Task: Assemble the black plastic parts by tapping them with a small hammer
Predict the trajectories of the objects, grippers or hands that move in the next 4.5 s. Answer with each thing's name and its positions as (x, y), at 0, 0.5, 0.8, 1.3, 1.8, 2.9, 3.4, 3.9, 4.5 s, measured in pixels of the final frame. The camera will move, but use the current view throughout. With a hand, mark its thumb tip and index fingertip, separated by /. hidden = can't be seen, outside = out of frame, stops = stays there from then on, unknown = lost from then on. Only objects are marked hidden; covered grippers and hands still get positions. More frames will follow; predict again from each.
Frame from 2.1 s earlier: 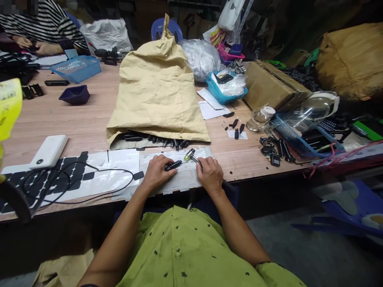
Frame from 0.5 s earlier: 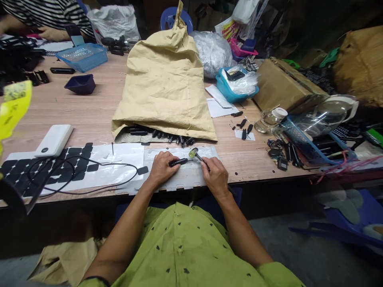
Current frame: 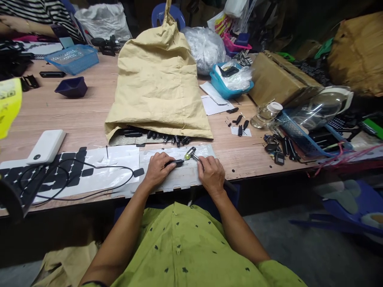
small hammer with yellow tip: (196, 158) (195, 158) (195, 158) (195, 158) (195, 157) (186, 164) (198, 156) stops
black plastic part: hidden hidden hidden (143, 139) (174, 162) (174, 163) (176, 161) (177, 162) (174, 182)
left hand: (174, 163)/(176, 162) (180, 204)/(182, 197) (161, 148)/(161, 145) (144, 143)/(144, 142) (173, 165)/(175, 162) (175, 164)/(176, 161) (174, 165)/(176, 162) (173, 160)/(174, 165) (183, 187)/(179, 182)
right hand: (200, 161)/(197, 158) (200, 162)/(197, 159) (200, 162)/(197, 159) (199, 161)/(196, 159) (199, 161)/(197, 158) (191, 168)/(184, 165) (202, 159)/(198, 157) stops

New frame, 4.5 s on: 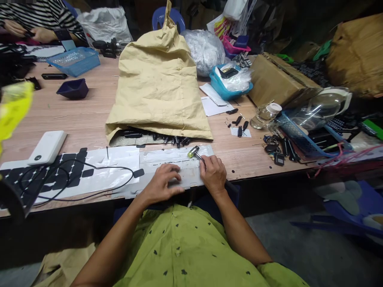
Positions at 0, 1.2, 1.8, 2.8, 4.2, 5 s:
small hammer with yellow tip: (198, 157) (198, 157) (193, 164) (199, 157) stops
left hand: (183, 188)/(179, 183) (175, 164)/(177, 160) (176, 164)/(177, 160) (177, 162)/(178, 160) (170, 152)/(170, 149) (167, 163)/(168, 160)
right hand: (202, 160)/(200, 158) (201, 159)/(200, 157) (196, 167)/(190, 165) (202, 160)/(198, 157) stops

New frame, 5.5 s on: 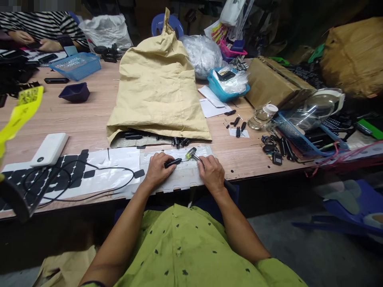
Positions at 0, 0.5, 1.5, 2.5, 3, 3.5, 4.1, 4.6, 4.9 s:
small hammer with yellow tip: (196, 158) (193, 163) (198, 157) (196, 158) (194, 158) (194, 158) (197, 158) (192, 165) (190, 164)
black plastic part: hidden hidden hidden hidden (171, 142) (166, 155) (175, 163) stops
left hand: (173, 165)/(174, 161) (174, 165)/(176, 162) (175, 163)/(177, 162) (181, 199)/(180, 196) (175, 141)/(171, 141) (167, 157)/(167, 154) (175, 165)/(176, 161) stops
right hand: (199, 160)/(198, 158) (195, 166)/(189, 164) (201, 160)/(197, 158) (200, 161)/(197, 159) (198, 161)/(196, 160) (198, 161)/(197, 160) (200, 161)/(197, 159) (194, 168)/(189, 164) (192, 168)/(186, 164)

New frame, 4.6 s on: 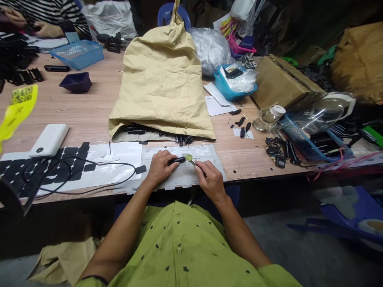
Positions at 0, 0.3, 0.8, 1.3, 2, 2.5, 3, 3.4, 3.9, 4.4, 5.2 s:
small hammer with yellow tip: (194, 163) (192, 163) (202, 155) (201, 157) (199, 157) (198, 156) (199, 156) (200, 156) (198, 162) (197, 161) (199, 156)
black plastic part: hidden hidden hidden hidden hidden (170, 140) (177, 159) (178, 159) (180, 160) (181, 160) (171, 151)
left hand: (177, 162)/(178, 159) (177, 163)/(178, 159) (176, 159)/(178, 159) (176, 162)/(177, 165) (174, 141)/(175, 142) (172, 143)/(170, 143) (175, 161)/(177, 157) (177, 161)/(178, 158) (179, 161)/(181, 159) (180, 162)/(182, 159) (167, 148)/(171, 159)
right hand: (197, 167)/(191, 163) (194, 167)/(189, 162) (205, 159)/(202, 157) (203, 160)/(201, 157) (203, 160)/(200, 157) (202, 160)/(200, 157) (203, 159)/(201, 157) (203, 159)/(201, 156) (200, 166)/(195, 162) (199, 166)/(192, 161) (202, 160)/(200, 157)

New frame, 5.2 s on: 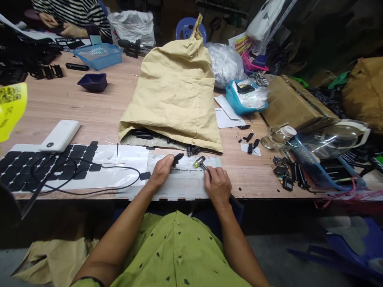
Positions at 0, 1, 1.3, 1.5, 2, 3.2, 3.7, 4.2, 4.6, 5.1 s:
small hammer with yellow tip: (204, 167) (202, 166) (201, 167) (201, 167) (200, 166) (194, 180) (195, 178) (206, 166) stops
black plastic part: hidden hidden hidden (185, 147) (178, 166) (181, 172) (181, 171) (182, 168) (183, 171) hidden
left hand: (173, 155)/(176, 166) (187, 218)/(184, 205) (183, 164)/(183, 165) (185, 144)/(184, 147) (179, 168)/(180, 165) (184, 174)/(187, 172) (180, 175)/(185, 161) (181, 168)/(186, 166) (183, 172)/(187, 170) (188, 205)/(190, 198)
right hand: (207, 171)/(204, 168) (205, 171)/(203, 167) (205, 170)/(202, 167) (205, 170)/(202, 168) (203, 170)/(202, 168) (196, 184)/(189, 173) (197, 182)/(190, 172) (209, 171)/(205, 164) stops

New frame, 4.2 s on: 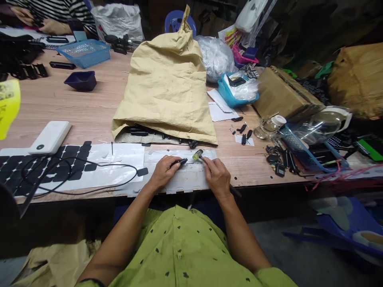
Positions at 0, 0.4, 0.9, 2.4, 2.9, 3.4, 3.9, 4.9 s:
small hammer with yellow tip: (202, 159) (201, 160) (200, 160) (198, 167) (190, 168) (202, 162) (200, 161) (198, 161)
black plastic part: hidden hidden hidden (181, 163) (180, 163) (182, 162) (187, 194) hidden
left hand: (178, 163)/(183, 161) (180, 167)/(184, 165) (187, 197)/(188, 191) (179, 165)/(181, 162) (178, 165)/(181, 163) (178, 161)/(180, 162) (182, 190)/(186, 189) (185, 147)/(184, 145)
right hand: (205, 164)/(201, 158) (204, 164)/(201, 158) (203, 163)/(200, 158) (199, 171)/(193, 163) (192, 173)/(185, 166) (205, 164)/(202, 160) (203, 165)/(200, 159) (201, 164)/(198, 160)

